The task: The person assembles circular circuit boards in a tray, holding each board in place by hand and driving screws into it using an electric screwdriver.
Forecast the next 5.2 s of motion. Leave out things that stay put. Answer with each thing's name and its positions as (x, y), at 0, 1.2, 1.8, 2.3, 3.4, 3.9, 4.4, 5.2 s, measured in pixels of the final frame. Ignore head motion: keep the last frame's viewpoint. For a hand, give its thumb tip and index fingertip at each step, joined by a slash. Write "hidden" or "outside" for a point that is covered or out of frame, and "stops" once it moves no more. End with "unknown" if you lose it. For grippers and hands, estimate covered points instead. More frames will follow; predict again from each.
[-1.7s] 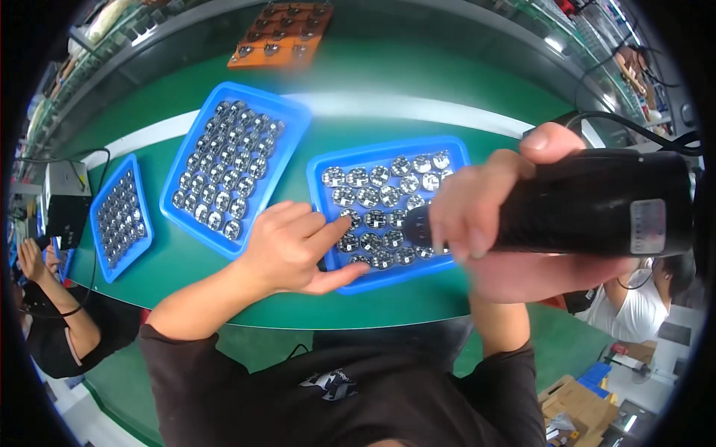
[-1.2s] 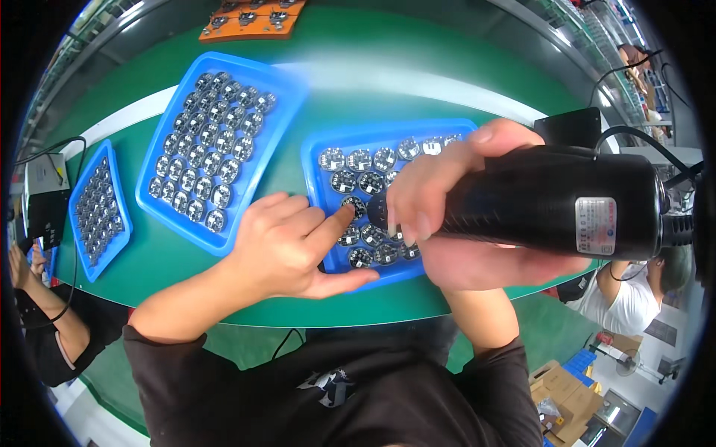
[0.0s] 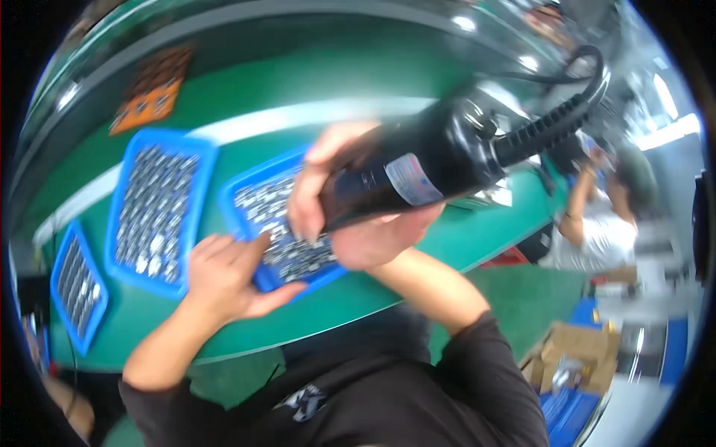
black electric screwdriver: (401, 173) (489, 180) (362, 161) (336, 177) (525, 184) (602, 199) (567, 159) (388, 122)
left hand: (297, 285)/(266, 237) (284, 267)/(263, 226) (289, 273)/(262, 236) (288, 271)/(260, 240) (289, 273)/(252, 243) (271, 271)/(238, 237) (279, 271)/(247, 240) (292, 271)/(263, 229)
right hand: (466, 210)/(297, 145) (601, 217)/(454, 94) (472, 209)/(286, 137) (367, 227)/(249, 166) (607, 216)/(550, 101) (639, 235)/(606, 163) (606, 169)/(558, 127) (510, 150)/(294, 82)

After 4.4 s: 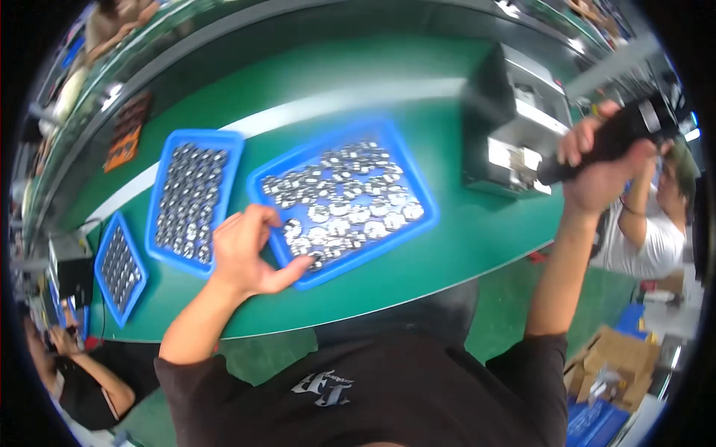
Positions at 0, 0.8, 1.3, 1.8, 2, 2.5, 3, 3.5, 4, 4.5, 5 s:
black electric screwdriver: (610, 139) (344, 100) (288, 101) (290, 117) (277, 109) (652, 157) (599, 151) (283, 113) (270, 131) (253, 139) (330, 94)
left hand: (304, 256)/(272, 226) (314, 256)/(287, 215) (314, 254)/(284, 217) (316, 253)/(286, 215) (317, 255)/(287, 215) (296, 250)/(278, 208) (309, 257)/(288, 210) (327, 265)/(293, 216) (328, 265)/(292, 227) (327, 265)/(289, 234) (324, 262)/(291, 212)
right hand: (653, 152)/(597, 102) (471, 105)/(275, 76) (306, 117)/(249, 110) (324, 174)/(257, 133) (285, 153)/(249, 129) (691, 195)/(636, 98) (647, 165)/(580, 101) (387, 129)/(243, 73) (315, 174)/(249, 107) (269, 186)/(234, 133) (370, 127)/(265, 101)

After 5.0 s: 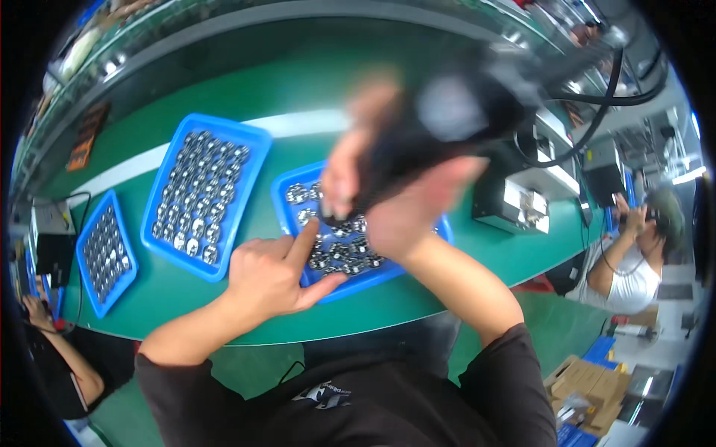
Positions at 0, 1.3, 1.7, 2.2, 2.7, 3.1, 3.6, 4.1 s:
black electric screwdriver: (431, 129) (580, 185) (443, 134) (435, 137) (432, 140) (409, 135) (628, 217) (601, 197)
left hand: (340, 277)/(313, 222) (342, 281)/(327, 214) (347, 289)/(325, 216) (346, 287)/(324, 217) (345, 284)/(324, 217) (347, 282)/(326, 216) (325, 277)/(310, 211) (326, 274)/(318, 213)
right hand: (484, 177)/(338, 109) (638, 237)/(547, 104) (503, 170)/(364, 105) (478, 168)/(358, 113) (493, 179)/(365, 112) (445, 199)/(341, 139) (653, 254)/(609, 165) (630, 209)/(585, 166)

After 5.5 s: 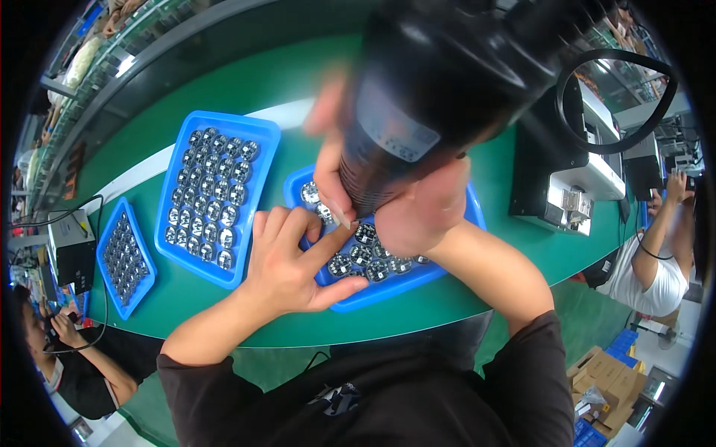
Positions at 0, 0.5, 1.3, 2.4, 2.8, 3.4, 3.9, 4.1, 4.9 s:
black electric screwdriver: (414, 106) (386, 140) (680, 221) (508, 116) (458, 101) (455, 95) (510, 144) (674, 237) (664, 240)
left hand: (362, 282)/(348, 227) (364, 276)/(349, 229) (341, 263)/(329, 216) (397, 284)/(372, 211) (397, 284)/(369, 210) (398, 283)/(370, 209) (387, 275)/(370, 208) (380, 272)/(367, 206) (393, 283)/(377, 213)
right hand: (425, 178)/(308, 97) (421, 218)/(305, 130) unknown

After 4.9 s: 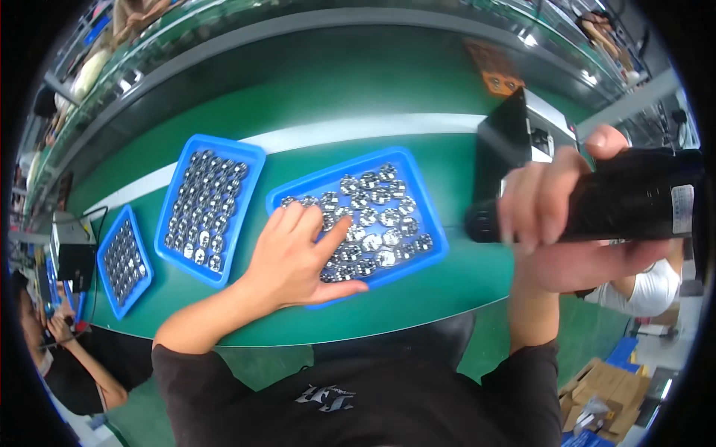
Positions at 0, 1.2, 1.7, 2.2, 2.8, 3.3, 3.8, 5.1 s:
black electric screwdriver: (599, 203) (373, 129) (379, 131) (353, 141) (652, 206) (608, 204) (469, 87) (382, 109)
left hand: (361, 286)/(344, 223) (363, 287)/(339, 234) (362, 290)/(338, 235) (361, 283)/(333, 239) (343, 269)/(336, 220) (350, 267)/(338, 219) (373, 263)/(351, 210) (383, 257)/(356, 208)
right hand: (666, 250)/(587, 117) (394, 148)/(312, 136) (420, 151)/(320, 130) (358, 192)/(304, 150) (683, 231)/(639, 163) (652, 223)/(592, 162) (542, 115)/(388, 67) (413, 144)/(345, 115)

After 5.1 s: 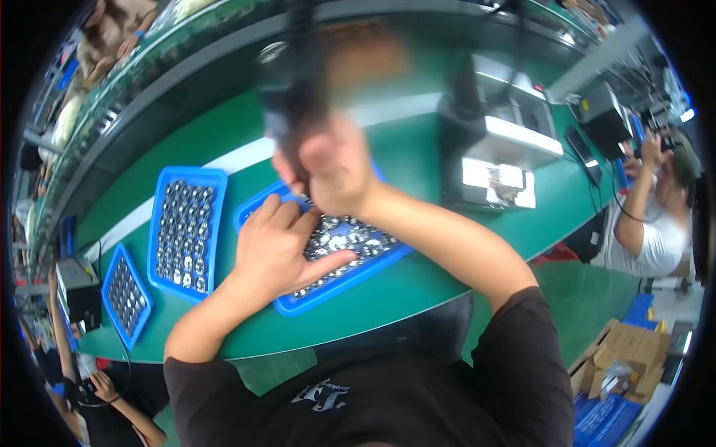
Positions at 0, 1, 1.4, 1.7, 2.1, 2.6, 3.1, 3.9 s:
black electric screwdriver: (296, 117) (281, 111) (276, 114) (367, 100) (621, 143) (590, 152) (346, 104) (324, 138)
left hand: (351, 256)/(317, 212) (345, 252)/(315, 210) (345, 252)/(314, 210) (342, 251)/(313, 212) (330, 247)/(310, 210) (333, 250)/(310, 214) (340, 252)/(315, 214) (342, 256)/(313, 217)
right hand: (319, 149)/(273, 129) (300, 111)/(253, 107) (286, 128)/(248, 121) (438, 83)/(317, 65) (668, 164)/(598, 95) (649, 167)/(554, 94) (403, 100)/(286, 103) (360, 155)/(285, 142)

